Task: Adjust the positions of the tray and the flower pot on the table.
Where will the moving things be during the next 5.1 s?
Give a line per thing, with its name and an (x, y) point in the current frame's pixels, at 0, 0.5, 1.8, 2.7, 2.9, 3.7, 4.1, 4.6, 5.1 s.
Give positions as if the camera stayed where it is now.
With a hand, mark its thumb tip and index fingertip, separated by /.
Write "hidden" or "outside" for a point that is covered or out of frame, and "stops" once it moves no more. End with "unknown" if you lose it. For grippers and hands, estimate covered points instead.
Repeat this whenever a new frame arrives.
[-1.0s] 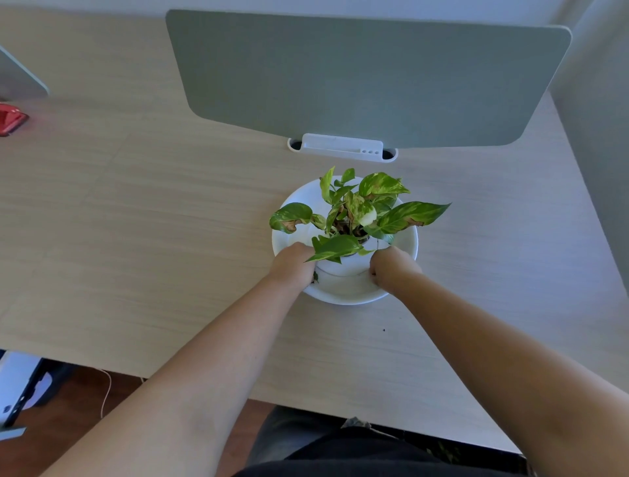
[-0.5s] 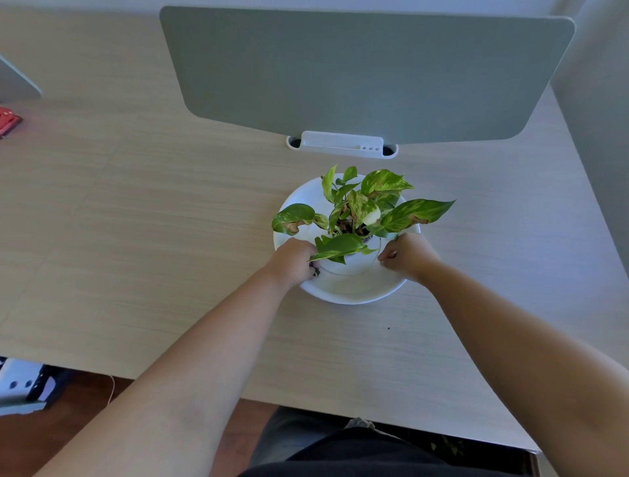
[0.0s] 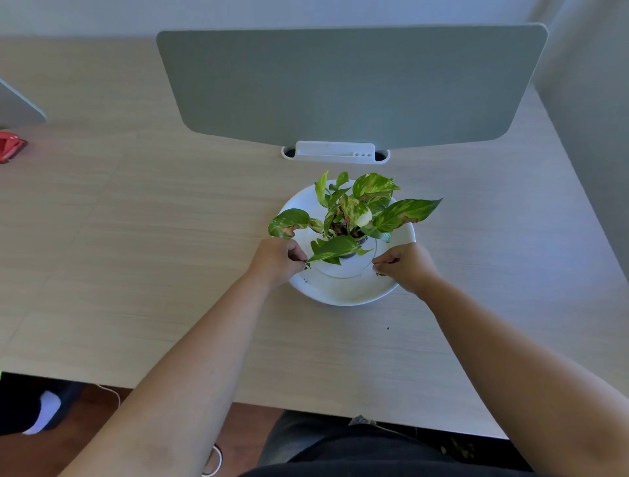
white round tray: (345, 244) (345, 244) (345, 244) (345, 244) (345, 244) (345, 244) (341, 243) (339, 232) (332, 216)
potted green plant: (350, 227) (350, 227) (350, 227) (350, 227) (350, 227) (350, 227) (346, 224) (344, 214) (335, 198)
small green leaf scrap: (306, 264) (400, 313) hidden hidden hidden hidden hidden hidden hidden
dark bit of plant debris: (377, 272) (437, 298) hidden hidden hidden hidden hidden hidden hidden
left hand: (301, 265)/(304, 262) (397, 322)/(395, 313) outside (506, 366)/(514, 368) (440, 341)/(440, 334) (384, 345)/(372, 357) (310, 293)/(310, 289) (296, 266)/(279, 241) (285, 238)/(269, 215)
right hand: (375, 266)/(373, 262) (438, 292)/(437, 287) outside (570, 388)/(541, 371) (496, 344)/(475, 335) (423, 284)/(409, 282) (405, 281)/(404, 277) (392, 271)/(396, 268) (379, 251)/(383, 250)

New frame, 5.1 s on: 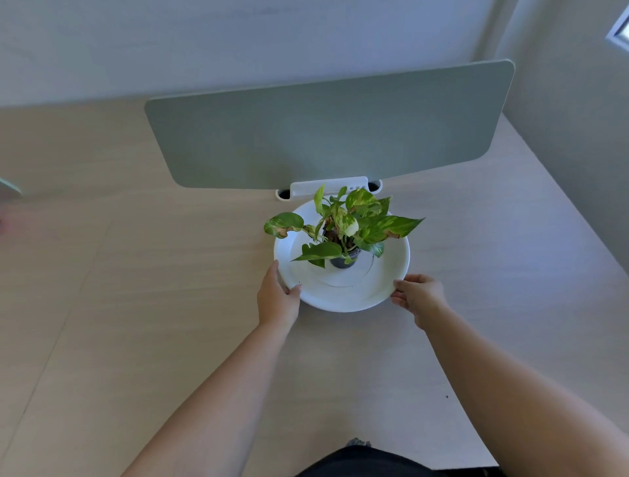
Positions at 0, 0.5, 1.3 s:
white round tray: (342, 254) (336, 240) (336, 235)
potted green plant: (343, 236) (337, 222) (337, 219)
left hand: (300, 285)/(279, 263) (296, 270)/(279, 251) (285, 264)/(269, 251)
right hand: (396, 284)/(400, 282) (389, 264)/(391, 262) (401, 249)/(409, 248)

